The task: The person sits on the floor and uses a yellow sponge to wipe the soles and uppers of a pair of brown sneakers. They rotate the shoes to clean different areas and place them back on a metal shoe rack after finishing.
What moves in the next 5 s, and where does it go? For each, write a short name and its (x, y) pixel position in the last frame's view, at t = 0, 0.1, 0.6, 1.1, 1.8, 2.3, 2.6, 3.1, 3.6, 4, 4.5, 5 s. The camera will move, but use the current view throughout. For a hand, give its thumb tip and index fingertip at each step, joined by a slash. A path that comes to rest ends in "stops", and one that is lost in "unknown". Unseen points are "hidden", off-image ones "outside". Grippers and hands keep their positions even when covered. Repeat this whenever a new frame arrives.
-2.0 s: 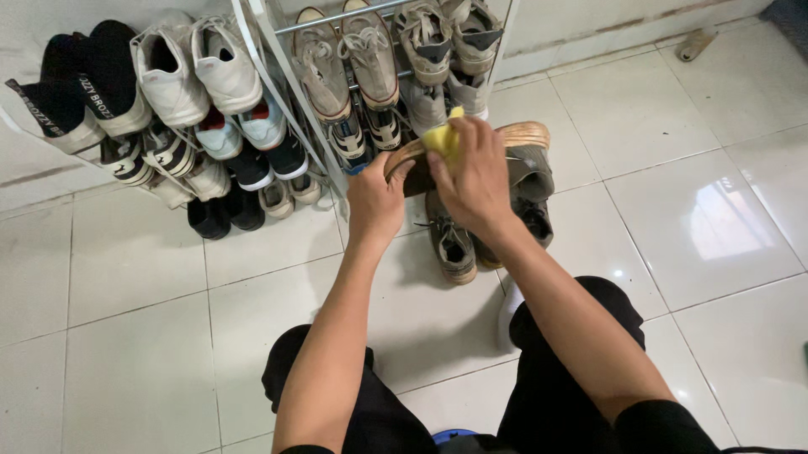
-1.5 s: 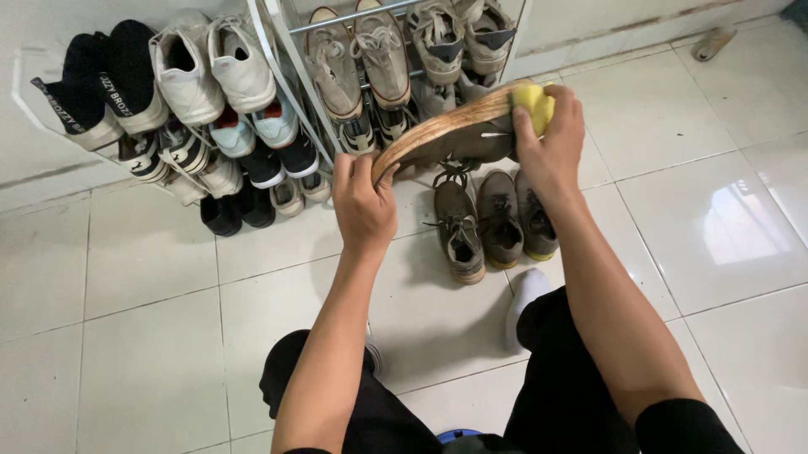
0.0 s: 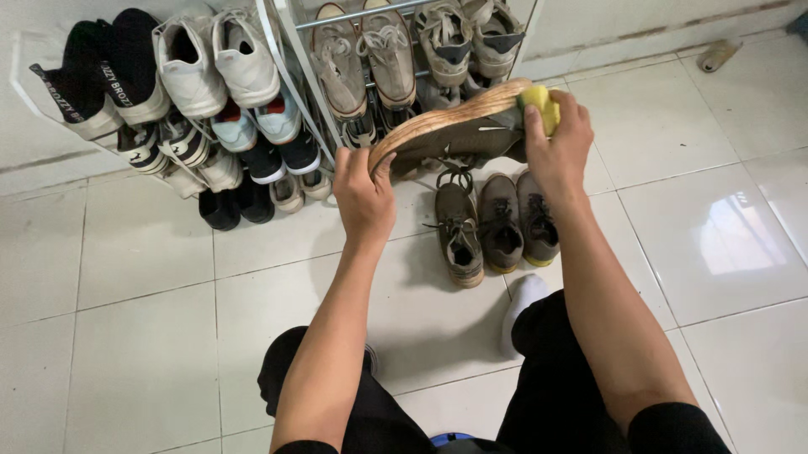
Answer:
olive-brown sneaker: (454, 131) (455, 132) (447, 131) (476, 141) (486, 152) (467, 146) (481, 144) (464, 132) (479, 140) (457, 140) (455, 139) (483, 148)
yellow sponge: (539, 107) (524, 110) (499, 109) (426, 144) (461, 131) (542, 109) (464, 139) (543, 112) (474, 129) (492, 124) (516, 122) (444, 144)
left hand: (391, 152)/(378, 154) (394, 150)/(380, 155) (392, 146)/(380, 157) (405, 160)/(402, 151) (430, 161)/(409, 158) (406, 159)/(388, 154) (413, 150)/(397, 159) (402, 142)/(385, 156) (420, 145)/(401, 156) (408, 144)/(392, 153) (407, 142)/(390, 147) (414, 151)/(408, 149)
right hand: (531, 110)/(549, 92) (510, 117)/(531, 94) (487, 126)/(504, 96) (419, 173)/(429, 133) (452, 144)/(466, 115) (529, 108)/(546, 91) (454, 159)/(466, 126) (532, 114)/(546, 99) (464, 144)/(476, 116) (478, 136)/(494, 111) (501, 127)/(521, 106) (436, 163)/(450, 129)

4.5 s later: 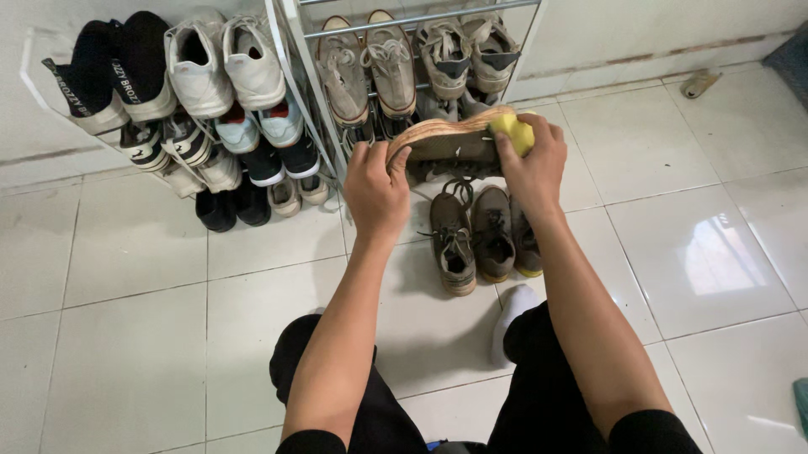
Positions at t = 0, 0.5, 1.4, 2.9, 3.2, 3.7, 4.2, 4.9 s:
olive-brown sneaker: (454, 145) (481, 155) (457, 148) (484, 159) (492, 160) (479, 169) (475, 171) (454, 154)
yellow sponge: (513, 131) (444, 150) (497, 131) (470, 140) (434, 175) (434, 177) (429, 181) (432, 151)
left hand: (408, 146)/(391, 151) (414, 155)/(408, 153) (412, 145)/(395, 155) (405, 150)/(403, 172) (403, 152)/(412, 172) (401, 152)/(406, 173) (398, 153)/(397, 177) (457, 175)/(418, 137)
right hand: (499, 135)/(517, 116) (435, 168)/(450, 135) (484, 144)/(499, 120) (457, 170)/(462, 135) (437, 213)/(424, 177) (502, 143)/(527, 141) (481, 178)/(488, 165) (472, 170)/(470, 167)

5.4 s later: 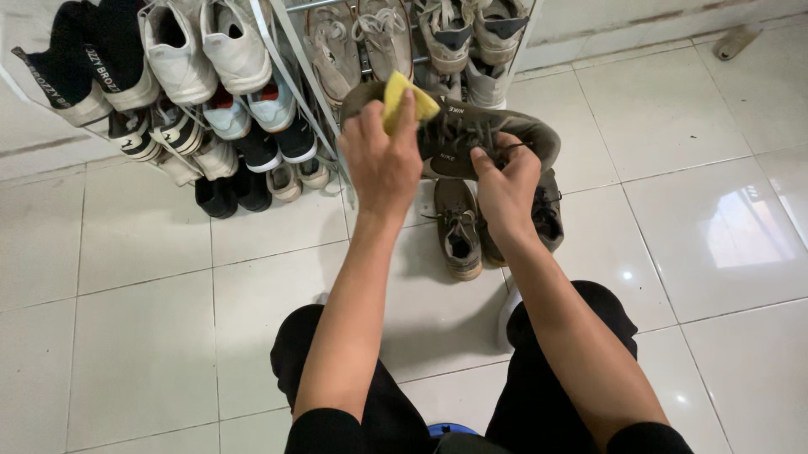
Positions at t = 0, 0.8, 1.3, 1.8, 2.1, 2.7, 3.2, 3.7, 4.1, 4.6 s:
olive-brown sneaker: (452, 132) (448, 141) (447, 152) (447, 153) (453, 145) (447, 136) (453, 137) (458, 131) (426, 129) (448, 145)
yellow sponge: (407, 103) (363, 103) (433, 122) (440, 128) (419, 112) (454, 131) (435, 124) (349, 107) (307, 118) (369, 107)
left hand: (415, 120)/(409, 91) (373, 126)/(358, 99) (437, 145)/(430, 115) (449, 141)/(435, 117) (426, 133)/(419, 113) (458, 155)/(446, 131) (443, 145)/(430, 122) (375, 116)/(339, 100) (344, 114)/(307, 110) (386, 124)/(362, 108)
right hand: (476, 148)/(476, 138) (479, 147)/(490, 129) (472, 151)/(486, 136) (464, 155)/(481, 141) (482, 142)/(500, 127) (480, 143)/(501, 127) (481, 141)/(497, 133) (501, 136)/(507, 127) (482, 157)/(493, 136) (481, 152)/(490, 140)

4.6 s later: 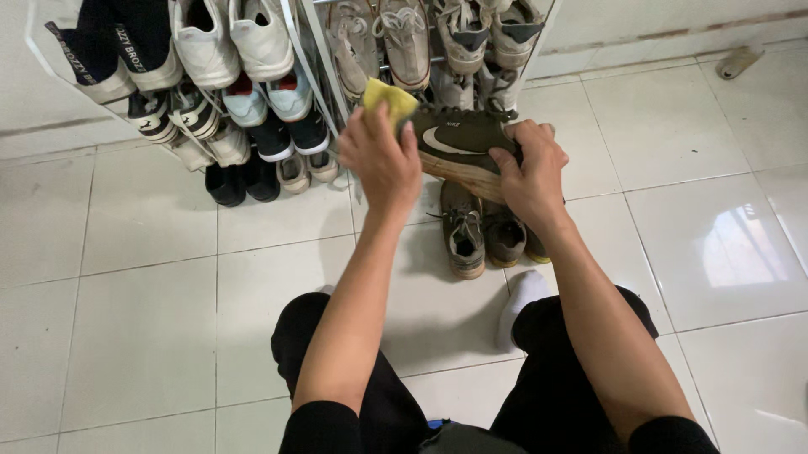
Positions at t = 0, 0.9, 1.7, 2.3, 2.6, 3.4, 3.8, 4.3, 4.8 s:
olive-brown sneaker: (462, 145) (473, 148) (478, 153) (474, 152) (470, 145) (461, 142) (460, 151) (465, 158) (467, 159)
yellow sponge: (388, 105) (478, 134) (473, 124) (476, 136) (392, 105) (380, 102) (471, 112) (430, 119) (394, 113)
left hand: (403, 122)/(380, 104) (487, 159)/(476, 142) (476, 143)/(467, 126) (484, 157)/(474, 136) (402, 124)/(391, 106) (392, 117)/(379, 103) (469, 133)/(461, 115) (434, 135)/(426, 124) (396, 129)/(387, 115)
right hand: (494, 153)/(503, 142) (508, 137)/(503, 142) (508, 150)/(510, 143) (508, 148)/(511, 139) (510, 149)/(513, 139) (510, 148)/(514, 136) (494, 150)/(498, 137) (508, 153)/(510, 143) (522, 156)/(523, 142)

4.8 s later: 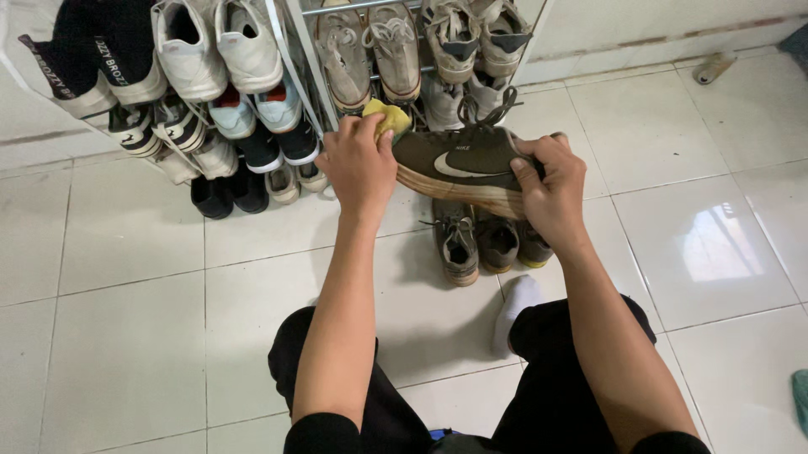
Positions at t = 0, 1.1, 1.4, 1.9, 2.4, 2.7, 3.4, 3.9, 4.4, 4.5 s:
olive-brown sneaker: (461, 164) (476, 146) (485, 149) (465, 160) (487, 168) (488, 169) (479, 166) (479, 163) (472, 166) (473, 168)
yellow sponge: (386, 119) (495, 189) (449, 144) (441, 153) (483, 150) (419, 112) (444, 114) (471, 127) stops
left hand: (389, 134)/(380, 121) (484, 206)/(491, 191) (459, 162)/(445, 138) (448, 169)/(430, 138) (499, 182)/(485, 148) (435, 139)/(424, 110) (450, 139)/(439, 111) (476, 157)/(472, 129) (476, 155)/(470, 127) (470, 153)/(467, 127)
right hand: (515, 161)/(517, 147) (505, 147)/(506, 155) (504, 152)/(500, 163) (476, 197)/(477, 144) (500, 159)/(485, 148) (483, 160)/(465, 163) (502, 144)/(478, 151) (501, 139)/(484, 140) (484, 143)/(475, 151) (484, 140)/(475, 144)

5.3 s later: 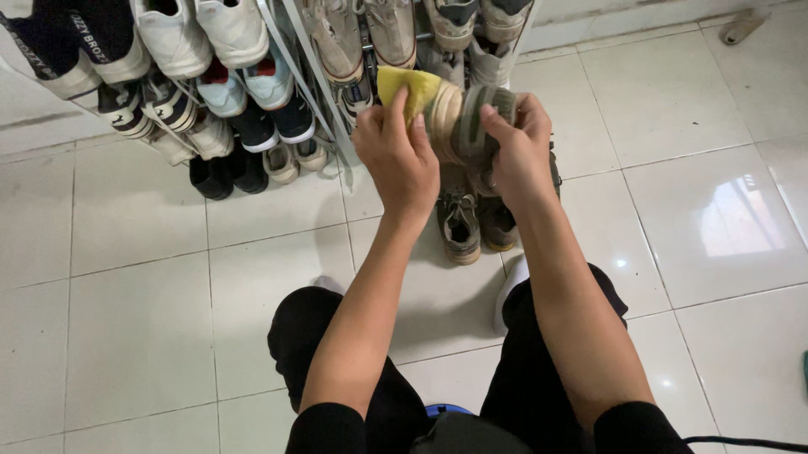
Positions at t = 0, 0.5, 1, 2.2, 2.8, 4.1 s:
olive-brown sneaker: (470, 132) (480, 110) (463, 111) (473, 139) (484, 123) (477, 134)
yellow sponge: (407, 92) (442, 102) (424, 88) (439, 119) (455, 125) (420, 106)
left hand: (423, 117)/(408, 90) (439, 113)/(433, 93) (434, 105)/(420, 83) (441, 133)/(426, 115) (457, 140)/(445, 122) (432, 128)/(412, 101)
right hand: (486, 101)/(493, 101) (499, 134)/(509, 119) (527, 144)/(527, 135) (517, 136)/(519, 131) (525, 133)/(528, 127) (509, 116)/(497, 118)

